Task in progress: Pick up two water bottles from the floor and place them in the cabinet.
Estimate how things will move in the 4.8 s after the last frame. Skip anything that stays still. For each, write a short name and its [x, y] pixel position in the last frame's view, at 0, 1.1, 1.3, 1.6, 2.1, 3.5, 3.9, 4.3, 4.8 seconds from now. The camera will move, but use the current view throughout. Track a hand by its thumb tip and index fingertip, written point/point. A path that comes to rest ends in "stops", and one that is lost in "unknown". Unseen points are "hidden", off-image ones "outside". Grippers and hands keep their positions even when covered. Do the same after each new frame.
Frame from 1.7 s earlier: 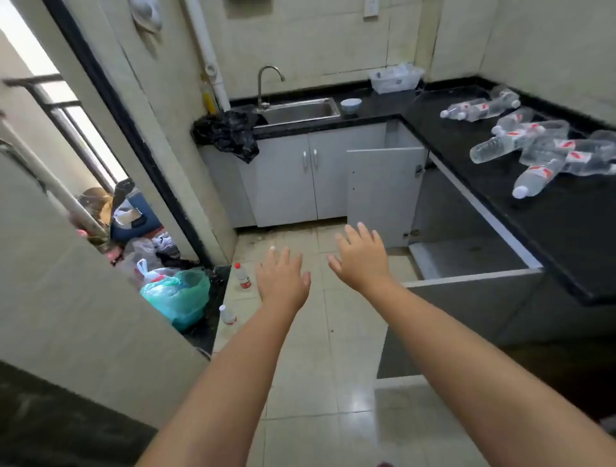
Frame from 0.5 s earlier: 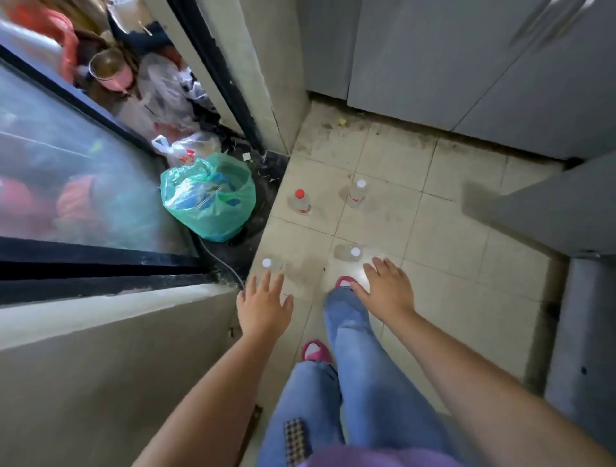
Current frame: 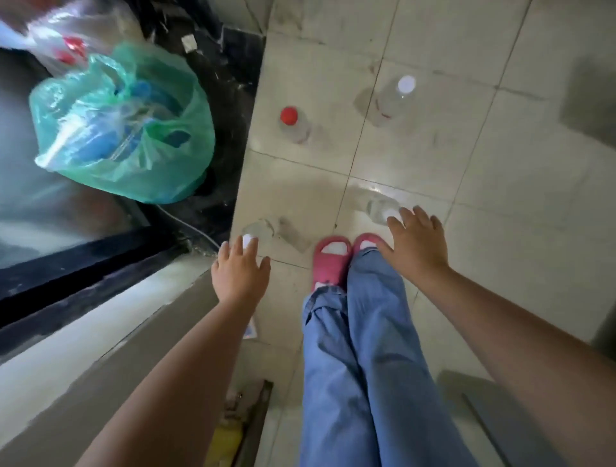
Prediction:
clear water bottle with white cap: [258, 234] [458, 228] [614, 274] outside outside outside outside outside outside
clear water bottle with white cap: [382, 209] [531, 288] outside outside outside outside outside stops
left hand: [267, 253]/[252, 230] [467, 264]/[470, 245] outside outside outside outside outside outside outside
right hand: [378, 238]/[390, 213] [521, 370]/[529, 344] outside outside outside outside outside outside outside

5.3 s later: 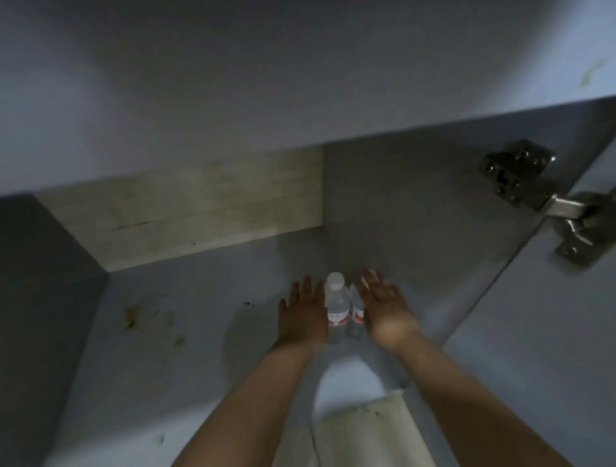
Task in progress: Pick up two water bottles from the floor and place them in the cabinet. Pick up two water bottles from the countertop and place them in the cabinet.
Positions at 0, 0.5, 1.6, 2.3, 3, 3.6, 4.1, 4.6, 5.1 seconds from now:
clear water bottle with red-white label: hidden outside outside outside hidden outside [205, 420] stops
clear water bottle with red-white label: hidden [199, 20] [170, 12] outside hidden outside [302, 387] [298, 384] [297, 379]
left hand: [321, 307]/[318, 277] outside/[227, 452] unknown
right hand: [374, 327]/[364, 300] outside unknown

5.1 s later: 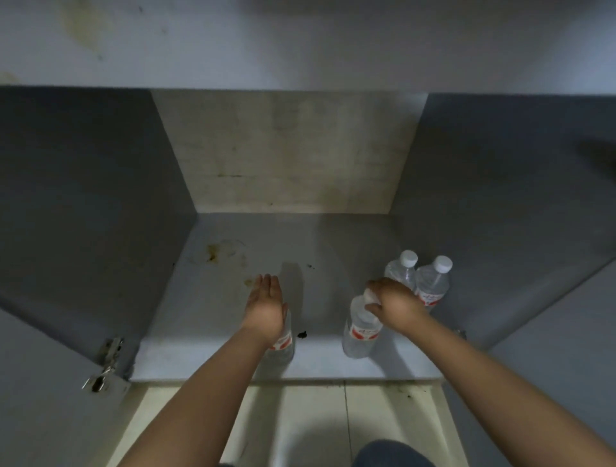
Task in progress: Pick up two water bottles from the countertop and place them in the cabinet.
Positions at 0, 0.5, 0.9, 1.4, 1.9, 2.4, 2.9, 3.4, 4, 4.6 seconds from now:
clear water bottle with red-white label: [282, 336] [281, 335] [280, 336] [280, 335] [297, 326] [333, 297] [345, 288] [341, 279] stops
clear water bottle with red-white label: [363, 325] [366, 289] [367, 288] [366, 289] [369, 287] [370, 281] stops
left hand: [283, 296]/[270, 269] [281, 297]/[267, 271] [282, 297]/[268, 269] [282, 305]/[267, 292] [302, 301]/[288, 272] [337, 271]/[327, 257] [350, 261]/[342, 250] [333, 286]/[333, 259] [90, 346]/[134, 278] unknown
right hand: [367, 301]/[369, 284] [370, 268]/[372, 256] [373, 266]/[375, 257] [364, 264]/[368, 237] [379, 267]/[369, 239] [381, 274]/[376, 239] [376, 277]/[373, 239] [360, 283]/[365, 295] [193, 309]/[243, 253] unknown

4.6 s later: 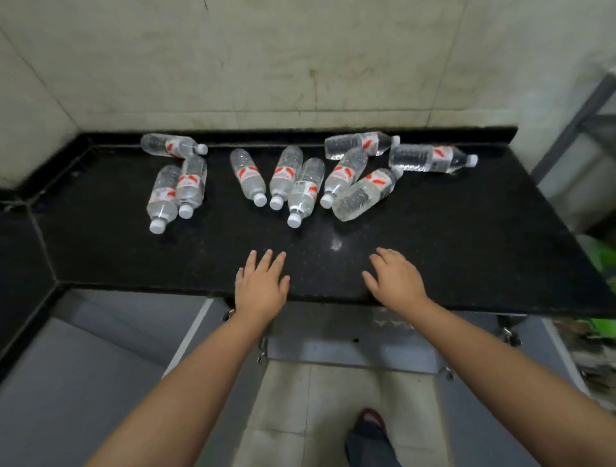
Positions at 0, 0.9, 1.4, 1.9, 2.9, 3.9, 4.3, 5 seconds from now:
clear water bottle with red-white label: [305, 192] [310, 186] [309, 221] [295, 432] [324, 360] [326, 344] [325, 345] [344, 319]
clear water bottle with red-white label: [367, 194] [365, 202] [377, 216] [409, 445] [359, 362] [357, 329] [362, 318] [360, 316]
left hand: [286, 272]/[280, 246] [306, 216]/[293, 203] [307, 239]/[299, 237] [294, 399]/[285, 380] [325, 355]/[321, 346] [328, 332]/[320, 315] [326, 334]/[320, 318] [344, 308]/[338, 297]
right hand: [363, 272]/[370, 254] [399, 175]/[391, 171] [409, 221]/[407, 205] [402, 408]/[408, 401] [356, 355]/[362, 351] [356, 322]/[358, 311] [362, 312]/[363, 301] [368, 312]/[362, 295]

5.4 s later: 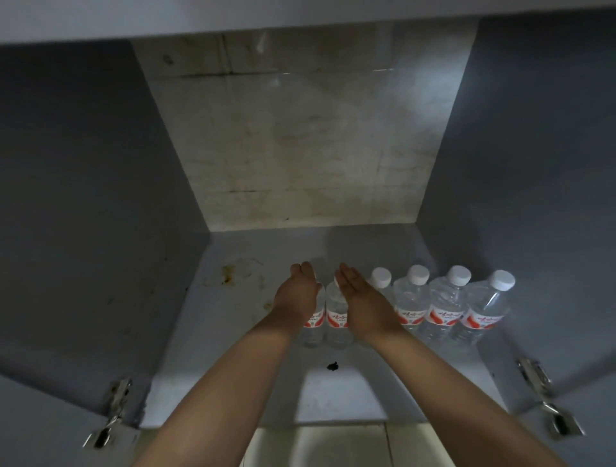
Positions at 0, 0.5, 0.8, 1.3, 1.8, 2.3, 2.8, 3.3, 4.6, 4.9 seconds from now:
clear water bottle with red-white label: [313, 313] [305, 301] stops
clear water bottle with red-white label: outside outside outside outside outside outside outside outside hidden [75, 427]
clear water bottle with red-white label: outside outside outside outside outside outside outside outside hidden [274, 409]
left hand: [314, 284]/[305, 268] [299, 296]/[299, 267] [234, 385]/[232, 345] unknown
right hand: [350, 298]/[336, 260] [337, 310]/[334, 266] outside/[342, 422] unknown

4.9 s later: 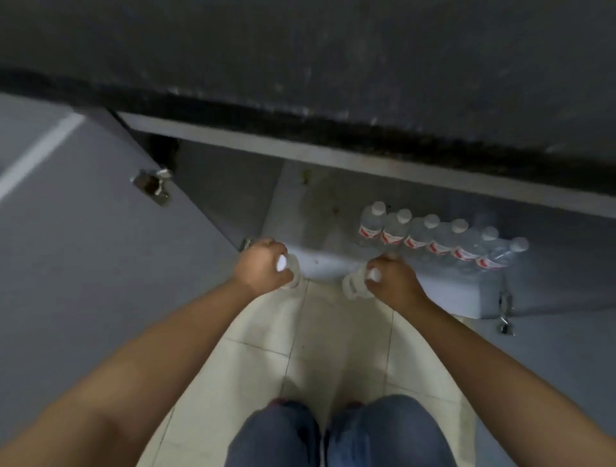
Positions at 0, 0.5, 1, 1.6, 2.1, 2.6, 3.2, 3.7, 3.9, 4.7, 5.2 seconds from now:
clear water bottle with red-white label: [289, 271] [299, 253] [300, 251] [298, 251] [298, 249] [324, 221] [326, 222] [323, 215] [323, 215] hidden hidden
clear water bottle with red-white label: [359, 283] [344, 262] [341, 249] [343, 228] [341, 228] [339, 220] [339, 220] [339, 220] [339, 220] [339, 220] hidden
left hand: [292, 274]/[284, 261] [299, 243]/[292, 232] [304, 228]/[296, 205] [301, 229]/[295, 208] [296, 233]/[289, 222] [328, 204]/[324, 192] [331, 203]/[330, 187] [304, 251]/[306, 229] [283, 280]/[283, 258] outside outside
right hand: [368, 282]/[369, 274] [342, 244]/[349, 237] [342, 231]/[343, 220] [345, 209]/[349, 198] [343, 211]/[345, 191] [352, 211]/[347, 193] [349, 209]/[346, 191] [330, 244]/[338, 246] [313, 269]/[329, 278] outside outside

